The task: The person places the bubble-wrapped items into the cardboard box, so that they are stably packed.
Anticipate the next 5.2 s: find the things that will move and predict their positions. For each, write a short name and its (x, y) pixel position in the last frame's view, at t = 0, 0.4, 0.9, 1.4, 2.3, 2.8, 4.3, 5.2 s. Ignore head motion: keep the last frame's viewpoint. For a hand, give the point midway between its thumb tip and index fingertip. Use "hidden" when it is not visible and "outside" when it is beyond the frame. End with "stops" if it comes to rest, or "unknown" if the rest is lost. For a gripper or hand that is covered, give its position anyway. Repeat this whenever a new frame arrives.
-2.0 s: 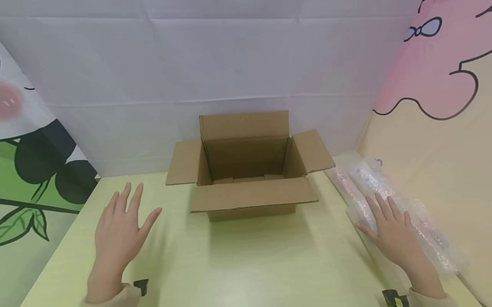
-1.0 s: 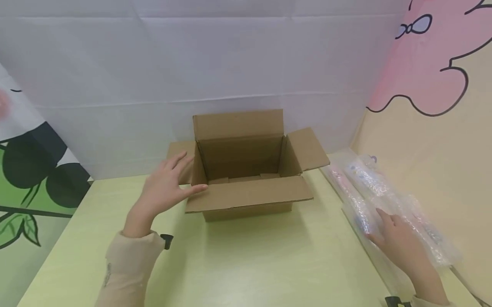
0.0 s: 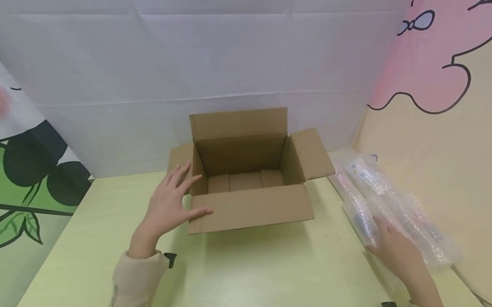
open cardboard box: (245, 174) (245, 174) (248, 177) (246, 182) (248, 197) stops
bubble-wrapped blue item: (367, 229) (367, 229) (367, 229) (367, 229) (364, 225) (367, 224) (309, 147) (242, 165)
left hand: (200, 193) (197, 198) (196, 197) (198, 202) (198, 221) (198, 208) stops
right hand: (362, 231) (361, 233) (360, 235) (360, 235) (357, 232) (361, 228) (317, 155) (242, 172)

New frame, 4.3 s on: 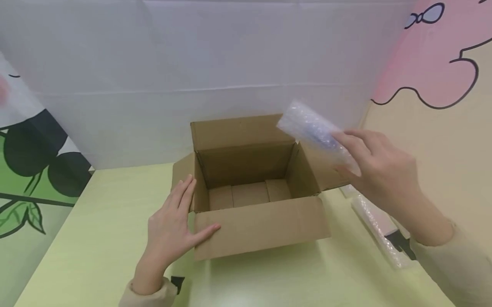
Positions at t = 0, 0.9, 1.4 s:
bubble-wrapped blue item: (324, 139) (251, 157) (244, 164)
right hand: (327, 148) (249, 165) (233, 170)

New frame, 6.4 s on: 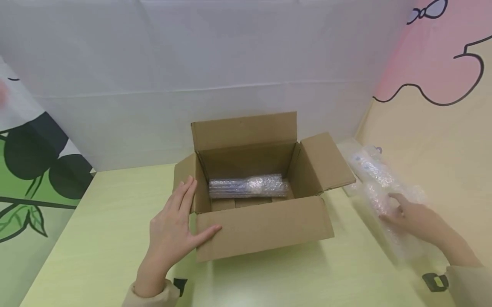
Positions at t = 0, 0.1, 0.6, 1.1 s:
bubble-wrapped pale pink item: (392, 220) (395, 209) (386, 141) (274, 148)
right hand: (375, 204) (380, 193) (374, 135) (263, 145)

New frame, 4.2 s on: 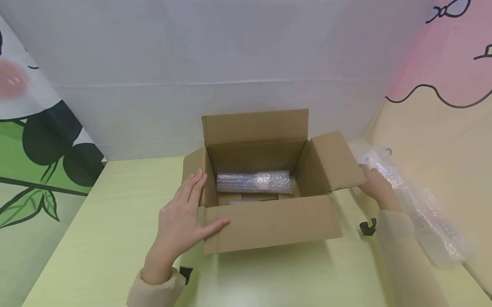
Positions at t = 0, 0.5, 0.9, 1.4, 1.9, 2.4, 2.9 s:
bubble-wrapped pink item: (364, 174) (368, 164) (371, 156) (375, 122) (317, 140) (281, 166) (254, 182)

